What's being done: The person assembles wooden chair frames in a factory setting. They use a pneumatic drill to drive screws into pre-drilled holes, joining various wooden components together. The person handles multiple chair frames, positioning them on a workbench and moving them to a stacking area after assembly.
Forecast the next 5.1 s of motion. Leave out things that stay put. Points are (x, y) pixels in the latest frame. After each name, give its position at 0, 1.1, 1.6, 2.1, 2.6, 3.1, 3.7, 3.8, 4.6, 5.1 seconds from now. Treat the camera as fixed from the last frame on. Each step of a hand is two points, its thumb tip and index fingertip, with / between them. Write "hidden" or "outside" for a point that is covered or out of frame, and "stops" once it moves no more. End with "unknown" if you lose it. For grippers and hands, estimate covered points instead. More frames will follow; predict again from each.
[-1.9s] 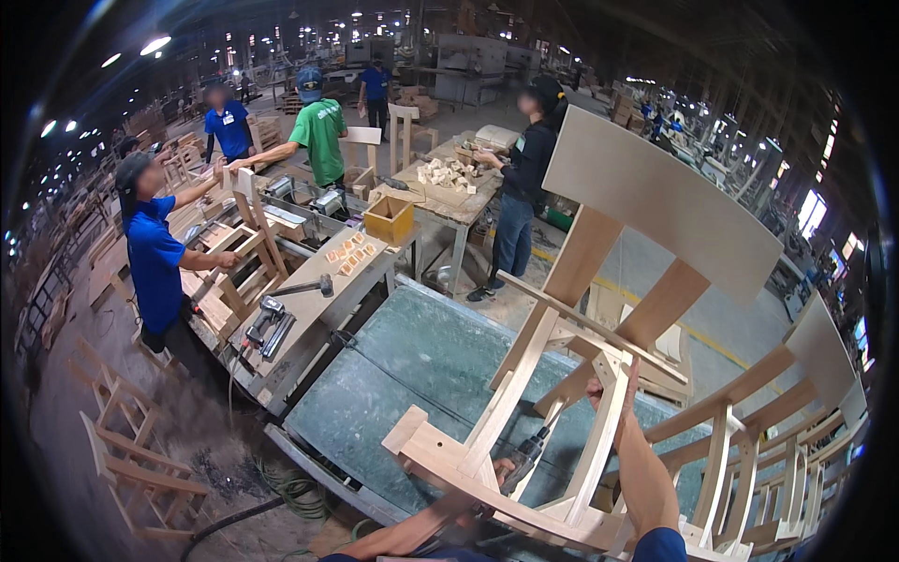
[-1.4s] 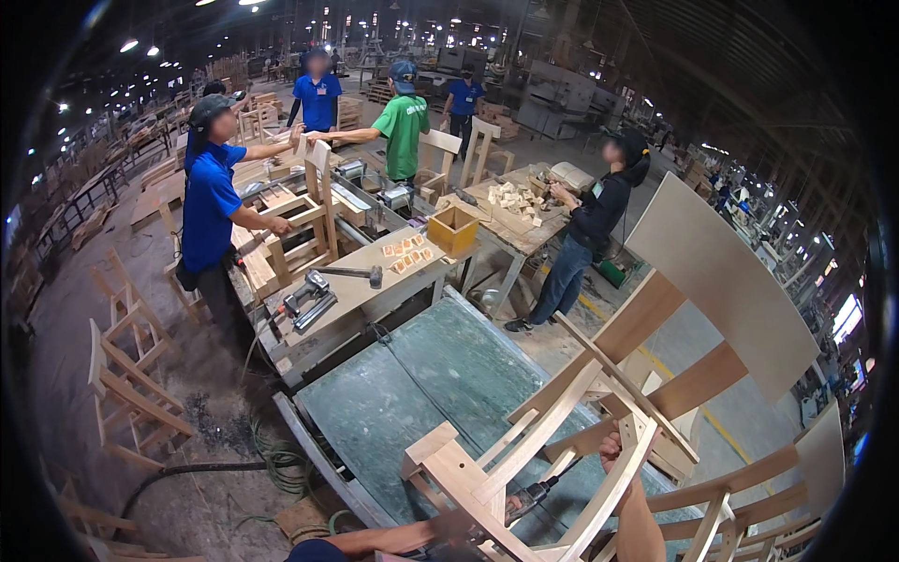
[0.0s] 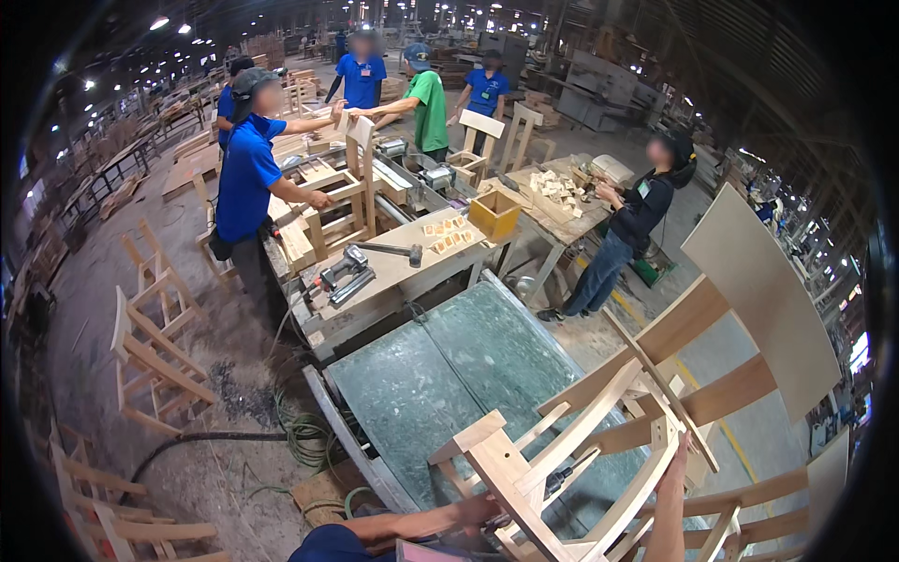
pneumatic drill with air hose: (541, 489) (426, 560) outside outside outside outside outside outside outside outside
left hand: (510, 509)/(516, 513) outside outside outside outside outside outside outside outside outside
right hand: (691, 429)/(668, 433) (550, 550)/(540, 547) outside outside outside outside outside outside outside outside

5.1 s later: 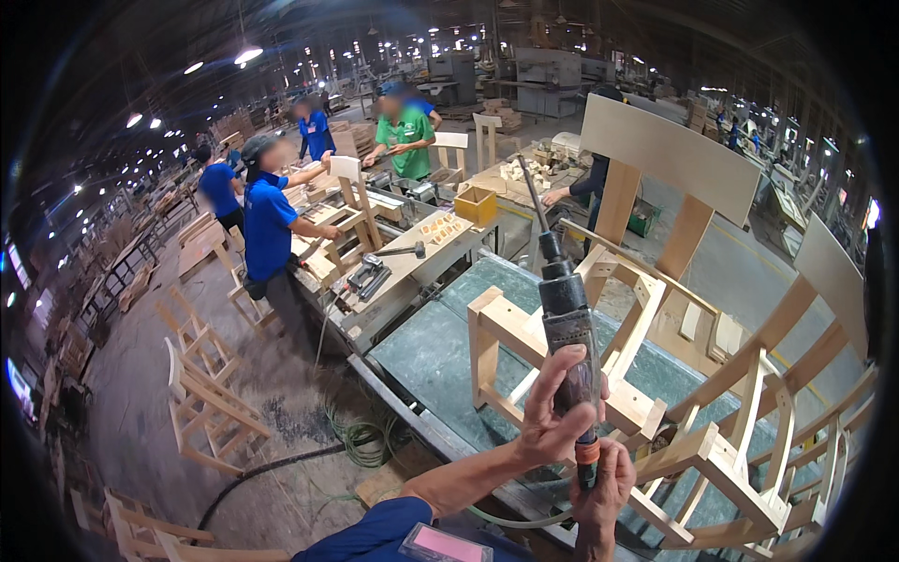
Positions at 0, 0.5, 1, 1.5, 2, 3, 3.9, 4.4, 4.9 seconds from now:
pneumatic drill with air hose: (569, 337) (612, 351) (672, 339) (694, 327) (682, 316) (671, 315) (671, 317) (668, 317) (669, 331)
left hand: (590, 420)/(574, 346) (613, 379)/(636, 387) (689, 379)/(713, 377) (705, 346)/(716, 319) (697, 342)/(690, 312) (673, 324)/(683, 311) (672, 321)/(680, 308) (667, 323)/(676, 309) (673, 339)/(687, 319)
right hand: (615, 447)/(594, 445) (648, 459)/(627, 455) (682, 473)/(658, 467) (688, 464)/(679, 447) (697, 423)/(687, 415) (639, 348)/(628, 346) (633, 344)/(623, 341) (634, 344)/(624, 341) (648, 350)/(646, 352)

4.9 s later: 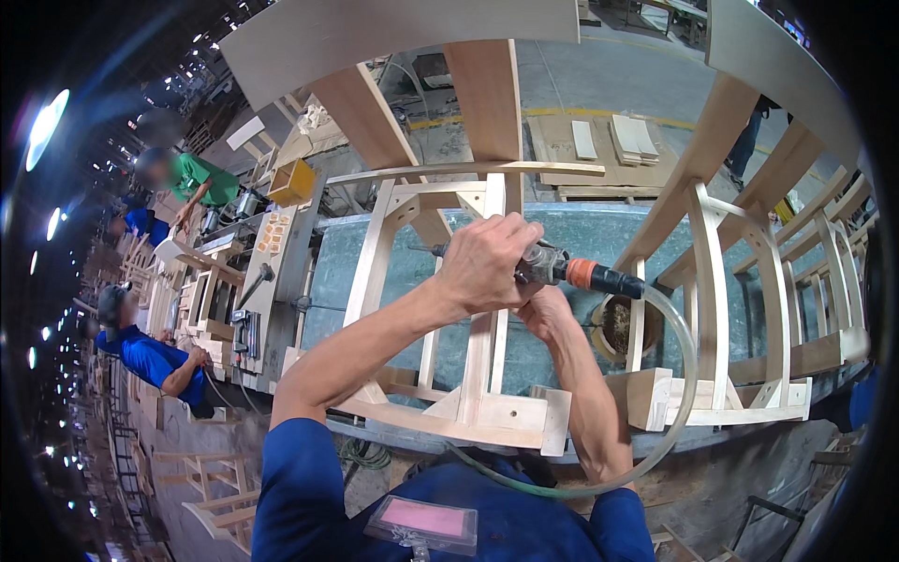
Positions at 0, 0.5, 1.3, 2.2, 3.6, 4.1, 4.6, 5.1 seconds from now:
pneumatic drill with air hose: (520, 261) (273, 221) (413, 382) (354, 367) (339, 261) (357, 245) (367, 234) (374, 217)
handful of screws: hidden (561, 302) hidden hidden (565, 261) hidden hidden hidden
left hand: (533, 265)/(539, 229) (229, 198)/(257, 180) (310, 369)/(351, 311) (353, 415)/(372, 399) (335, 299)/(334, 288) (345, 281)/(343, 270) (356, 267)/(362, 260) (361, 245)/(363, 245)
right hand: (520, 268)/(518, 272) (569, 241)/(550, 244) (578, 194)/(591, 208) (518, 204)/(492, 233) (563, 203)/(550, 233) (517, 190)/(513, 216) stops

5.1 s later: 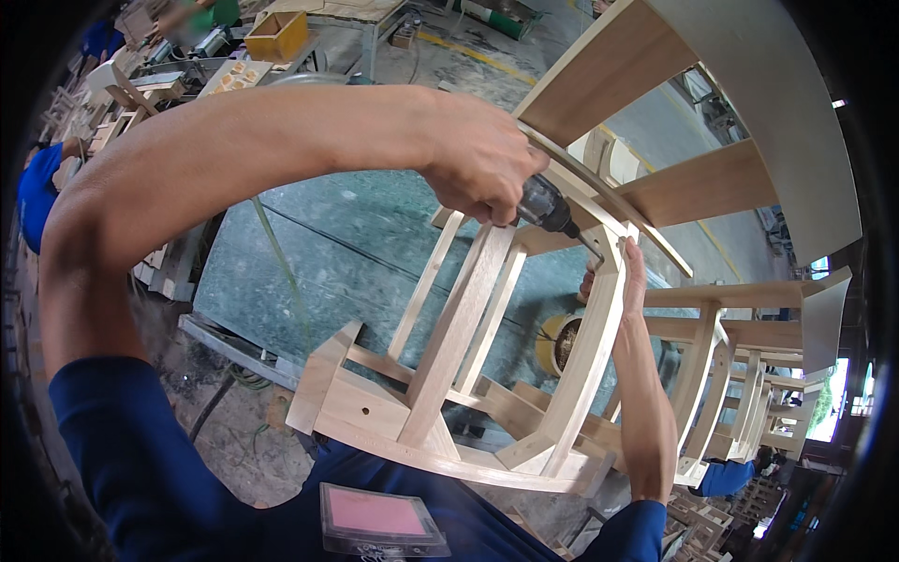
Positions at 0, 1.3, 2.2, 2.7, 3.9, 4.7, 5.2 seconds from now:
pneumatic drill with air hose: (523, 190) (504, 466) (653, 551) hidden (632, 398) (587, 274) (570, 277)
handful of screws: hidden hidden (592, 416) (552, 419) (502, 505) hidden hidden
left hand: (480, 213)/(478, 212) (521, 474)/(551, 427) outside/(803, 451) unknown
right hand: (634, 237)/(600, 248) (616, 412)/(524, 360) (664, 392)/(615, 384) (589, 397)/(579, 373) (545, 487)/(509, 466) (528, 475)/(520, 431) (528, 478)/(522, 433)

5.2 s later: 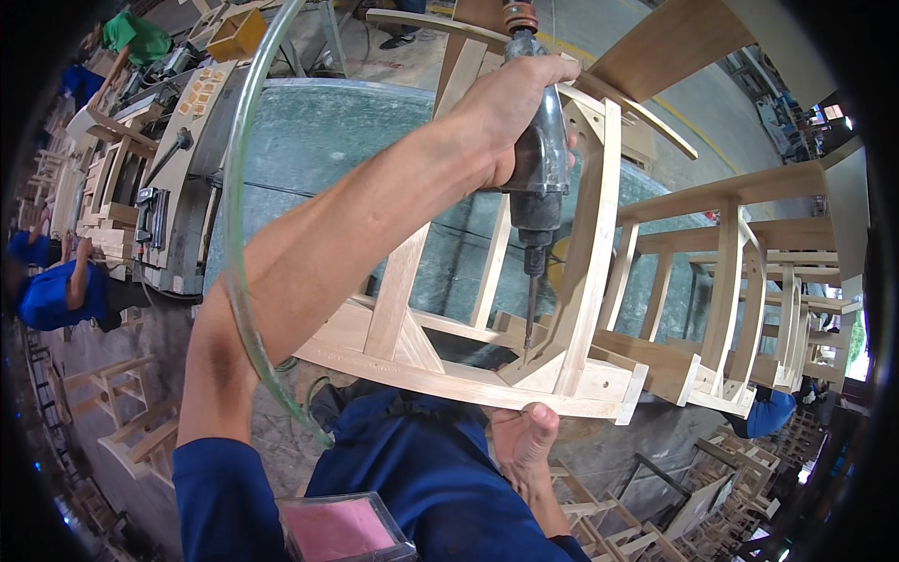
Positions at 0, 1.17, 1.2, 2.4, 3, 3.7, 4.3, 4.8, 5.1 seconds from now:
pneumatic drill with air hose: (537, 148) (533, 160) (532, 162) (524, 176) (546, 181) (557, 170) (638, 316) (430, 497) outside
left hand: (577, 71)/(562, 105) (570, 89)/(551, 123) (570, 93)/(551, 123) (565, 128)/(543, 145) (577, 141)/(572, 151) (643, 127)/(624, 134) (836, 178)/(752, 212) unknown
right hand: (540, 406)/(534, 356) (540, 404)/(533, 351) (539, 404)/(533, 351) (528, 397)/(519, 340) (537, 386)/(517, 358) (530, 368)/(508, 359) (474, 381)/(466, 363) (521, 402)/(509, 386) (559, 393)/(566, 364)

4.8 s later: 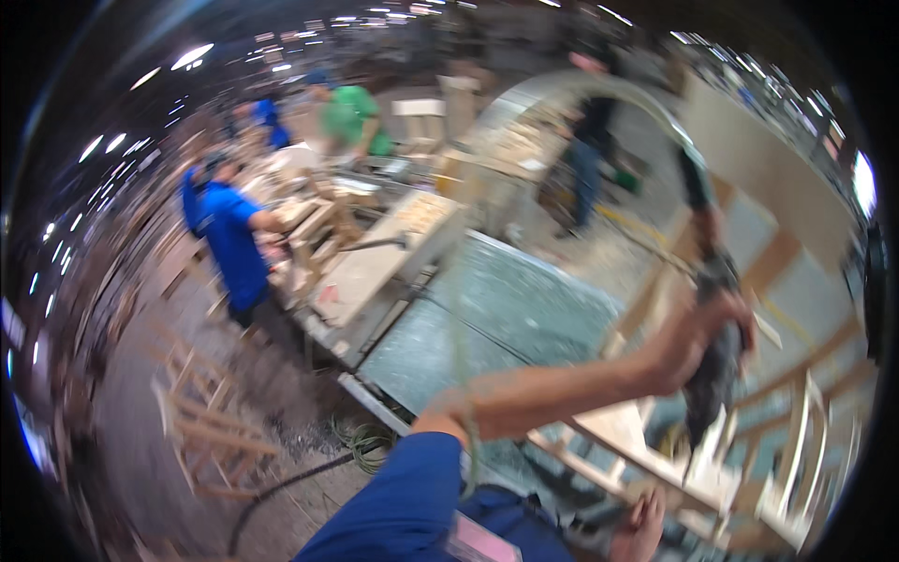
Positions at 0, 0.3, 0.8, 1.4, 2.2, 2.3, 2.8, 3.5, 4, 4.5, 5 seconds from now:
pneumatic drill with air hose: (715, 344) (701, 336) (710, 342) (739, 295) (714, 326) (709, 326) (690, 333) (676, 334) (670, 338) (665, 337) (701, 334)
handful of screws: hidden (667, 484) (670, 480) (604, 499) hidden hidden hidden hidden hidden hidden hidden
left hand: (733, 297)/(737, 319) (685, 238)/(738, 287) (692, 249)/(744, 292) (770, 233)/(764, 266) (760, 301)/(733, 310) (753, 302)/(726, 312) (733, 305)/(706, 316) (717, 305)/(692, 319) (711, 310)/(684, 325) (705, 311)/(680, 322) (736, 307)/(728, 322)
right hand: (655, 492)/(645, 486) (688, 467)/(692, 451) (693, 461)/(697, 445) (633, 481)/(609, 467) (598, 452)/(592, 446) (599, 452)/(591, 448) (594, 460)/(582, 453) (599, 457)/(589, 452) (598, 456)/(592, 452) (601, 454)/(593, 451) (569, 484)/(566, 482)

